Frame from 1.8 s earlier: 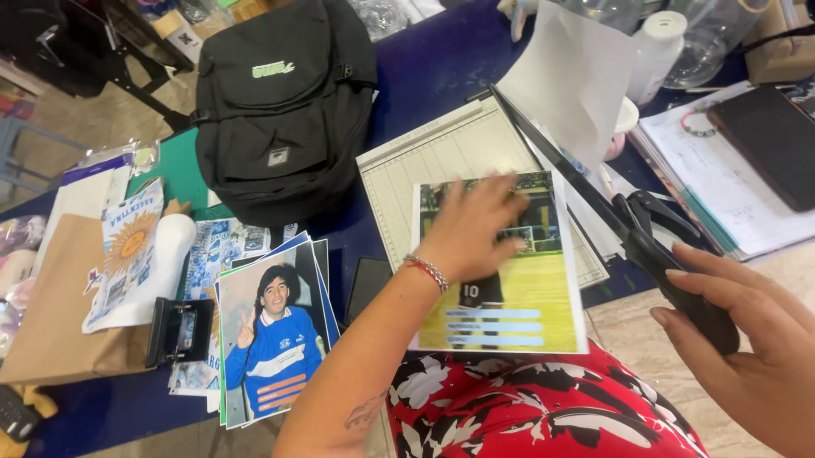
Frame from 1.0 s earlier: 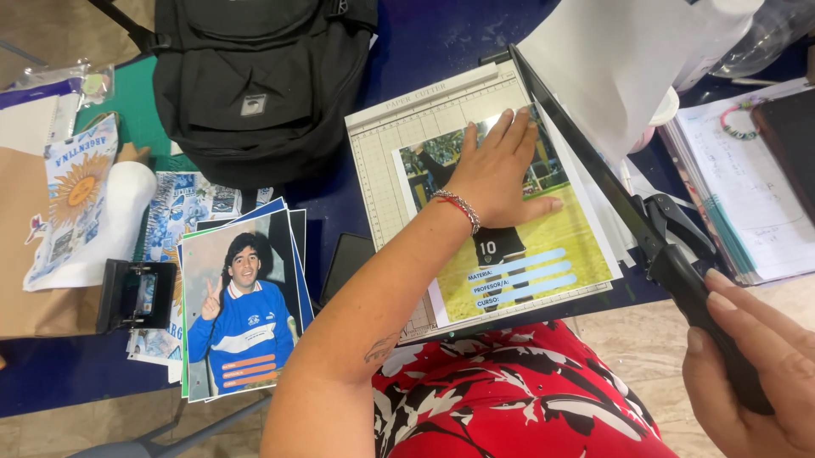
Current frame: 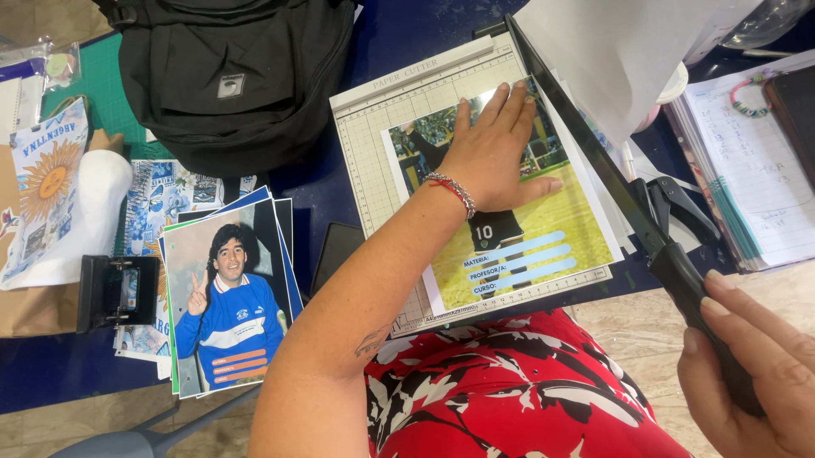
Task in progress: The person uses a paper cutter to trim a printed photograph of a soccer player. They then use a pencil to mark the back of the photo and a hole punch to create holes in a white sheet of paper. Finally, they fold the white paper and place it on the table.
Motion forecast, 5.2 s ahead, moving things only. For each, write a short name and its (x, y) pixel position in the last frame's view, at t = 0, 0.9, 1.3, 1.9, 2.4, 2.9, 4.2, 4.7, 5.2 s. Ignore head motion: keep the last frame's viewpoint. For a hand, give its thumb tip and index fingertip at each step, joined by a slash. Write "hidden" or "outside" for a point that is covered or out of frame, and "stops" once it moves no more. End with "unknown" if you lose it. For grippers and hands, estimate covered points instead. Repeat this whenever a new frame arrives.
black paper cutter blade arm: (643, 223) (641, 225) (642, 224) (640, 223) (641, 224) (640, 224) (615, 229) (611, 231) (608, 234)
left hand: (563, 183)/(532, 100) (562, 183)/(533, 100) (561, 183)/(532, 100) (576, 198)/(547, 110) (593, 231)/(547, 119) (591, 232)/(546, 120) (586, 243)/(548, 118) stops
right hand: (690, 344)/(710, 303) (688, 338)/(709, 305) (690, 341)/(711, 303) (684, 344)/(708, 302) (687, 335)/(705, 303) (687, 338)/(705, 302) (648, 342)/(655, 300) (639, 338)/(651, 301) (636, 337)/(645, 308)

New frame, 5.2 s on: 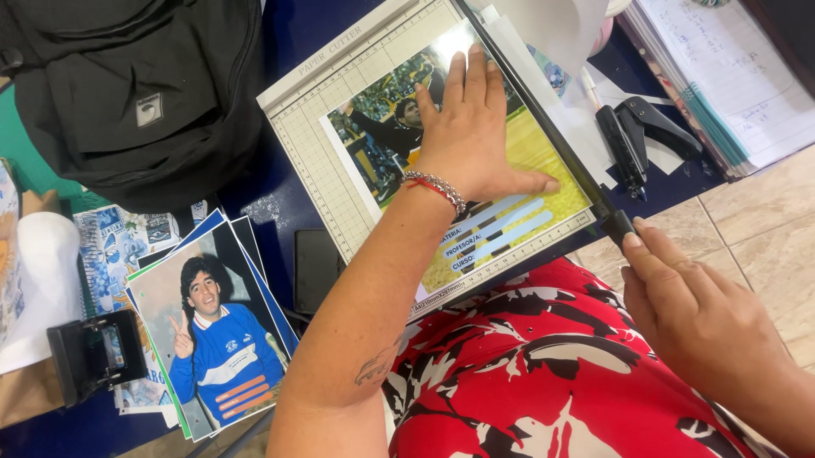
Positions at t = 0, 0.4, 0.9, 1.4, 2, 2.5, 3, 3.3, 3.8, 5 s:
photo of soccer player in black kit on grass: (456, 160) (457, 162) (471, 211) (482, 202) (477, 157) (467, 154) (467, 154) (466, 153) (465, 152) (457, 151)
black paper cutter blade arm: (581, 176) (593, 178) (620, 183) (631, 163) (616, 144) (616, 154) stops
left hand: (558, 189)/(493, 65) (558, 188)/(492, 65) (483, 263)/(482, 196) (499, 233)/(495, 141) (519, 163)/(471, 47) (513, 167)/(469, 45) (514, 166)/(469, 45) (514, 164)/(469, 47) (512, 165)/(468, 46) (555, 182)/(474, 60)
right hand: (629, 276)/(632, 244) (649, 281)/(661, 236) (675, 271)/(686, 247) (700, 254)/(711, 226) (695, 274)/(706, 235) (686, 285)/(705, 226) (682, 284)/(699, 230) (679, 283)/(697, 232) (677, 288)/(693, 231) (680, 279)/(696, 224)

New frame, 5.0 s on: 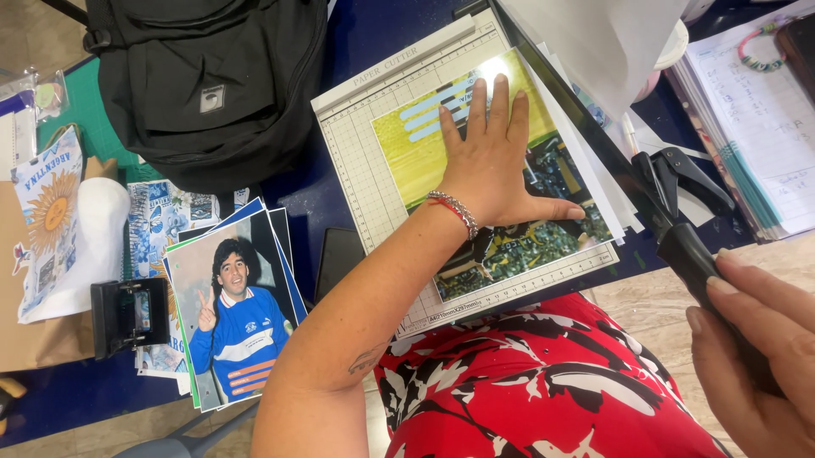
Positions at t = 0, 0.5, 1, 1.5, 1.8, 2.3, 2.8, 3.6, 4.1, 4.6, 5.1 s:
black paper cutter blade arm: (643, 204) (644, 203) (644, 203) (646, 202) (643, 204) (646, 203) (647, 205) (645, 206) (644, 206) (644, 206) (616, 206)
right hand: (696, 329)/(718, 279) (697, 325)/(717, 277) (696, 326)/(718, 277) (697, 324)/(717, 276) (695, 326)/(718, 270) (699, 330)/(718, 272) (694, 327)/(716, 272) (697, 327)/(716, 272) (696, 328)/(715, 272) (694, 329)/(711, 273) (662, 337)/(682, 289)

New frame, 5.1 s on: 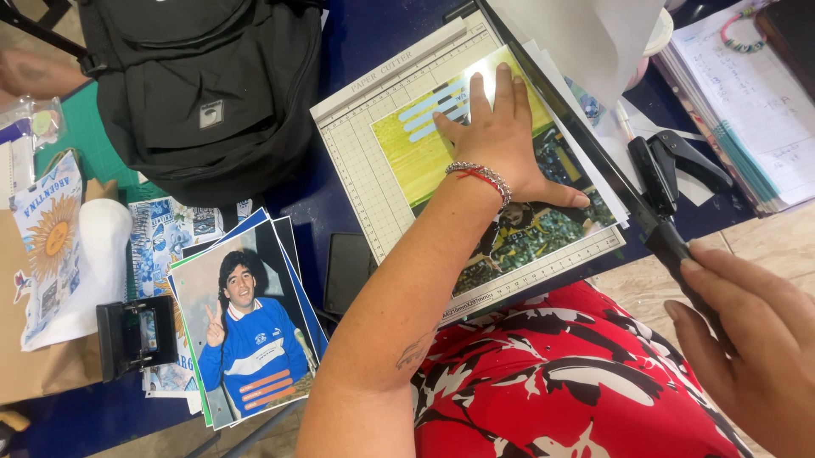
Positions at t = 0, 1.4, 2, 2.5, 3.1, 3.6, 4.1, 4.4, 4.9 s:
photo of soccer player in black kit on grass: (494, 172) (490, 170) (438, 243) (429, 262) (444, 262) (423, 310) (425, 120) (594, 309) (400, 161)
black paper cutter blade arm: (619, 186) (601, 186) (598, 206) stops
photo of man in blue sweater making peace sign: (243, 323) (243, 323) (243, 323) (243, 323) (250, 341) (223, 372) (397, 338) (466, 267) (458, 170)
left hand: (589, 207)/(520, 79) (586, 204)/(517, 78) (402, 316)/(358, 247) (335, 400)/(310, 376) (304, 411)/(296, 393) outside outside (492, 412)/(492, 410) (417, 251)/(405, 238)
right hand: (674, 313)/(689, 264) (640, 302)/(653, 243) (550, 347)/(538, 325) (510, 301)/(482, 275) (539, 290)/(500, 274) (544, 307)/(497, 293) (534, 91)/(477, 112) (525, 193)/(471, 150) (582, 126)/(435, 86)

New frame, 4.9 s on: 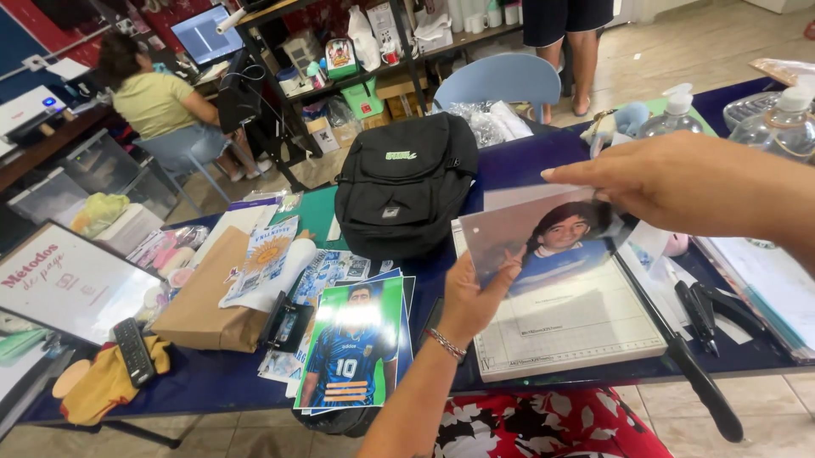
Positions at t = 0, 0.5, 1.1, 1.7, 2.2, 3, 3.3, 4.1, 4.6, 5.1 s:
photo of man in blue sweater making peace sign: (548, 244) (557, 246) (557, 245) (555, 241) (553, 236) (505, 224) (513, 233) (523, 232) (530, 231) (550, 233)
orange pen with white cap: hidden hidden hidden hidden hidden hidden hidden (700, 293) (601, 354) (596, 361)
left hand: (516, 268)/(511, 261) (515, 269)/(497, 252) (510, 264)/(504, 259) (508, 264)/(500, 245) (507, 268)/(512, 256) (496, 268)/(497, 257) (507, 272)/(506, 259) (507, 271)/(511, 258) (518, 270)/(523, 280) (524, 278)/(529, 285)
right hand: (606, 194)/(548, 174) (591, 236)/(597, 206) (588, 240)/(590, 223) (584, 234)/(584, 221) (584, 231)/(586, 219) (718, 317)/(736, 315) (719, 342)/(728, 317) (766, 338)/(739, 316) (543, 338)/(557, 332) (546, 339)/(552, 340)

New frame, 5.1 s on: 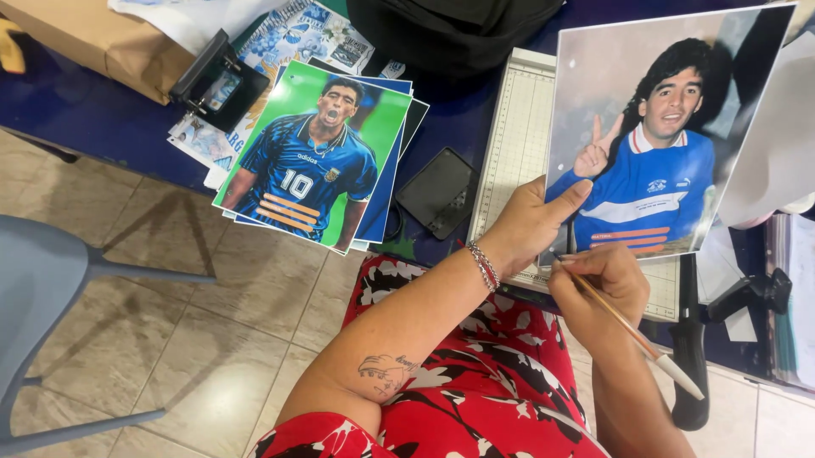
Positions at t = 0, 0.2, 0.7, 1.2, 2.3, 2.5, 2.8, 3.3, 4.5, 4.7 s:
photo of man in blue sweater making peace sign: (656, 137) (659, 140) (659, 140) (660, 140) (661, 139) (664, 139) (657, 140) (684, 163) (688, 275) (703, 291)
orange pen with white cap: (630, 329) (626, 328) (622, 325) (620, 322) (664, 250) (664, 248) (660, 247) (814, 415) (758, 384) (745, 377)
left hand: (588, 182)/(585, 193) (584, 186)/(582, 196) (591, 179)/(588, 192) (592, 175)/(590, 191) (599, 183)/(591, 209) (597, 184)/(592, 209) (594, 183)/(589, 210) (595, 211)/(601, 209) (592, 206)/(603, 198) (592, 235)/(609, 213)
right hand: (560, 262)/(571, 268) (560, 260)/(570, 267) (563, 260)/(568, 265) (561, 259)/(566, 265) (594, 191)/(610, 199) (594, 190)/(609, 198) (593, 190)/(607, 197) outside (814, 308)/(747, 271) (649, 268)/(657, 267)

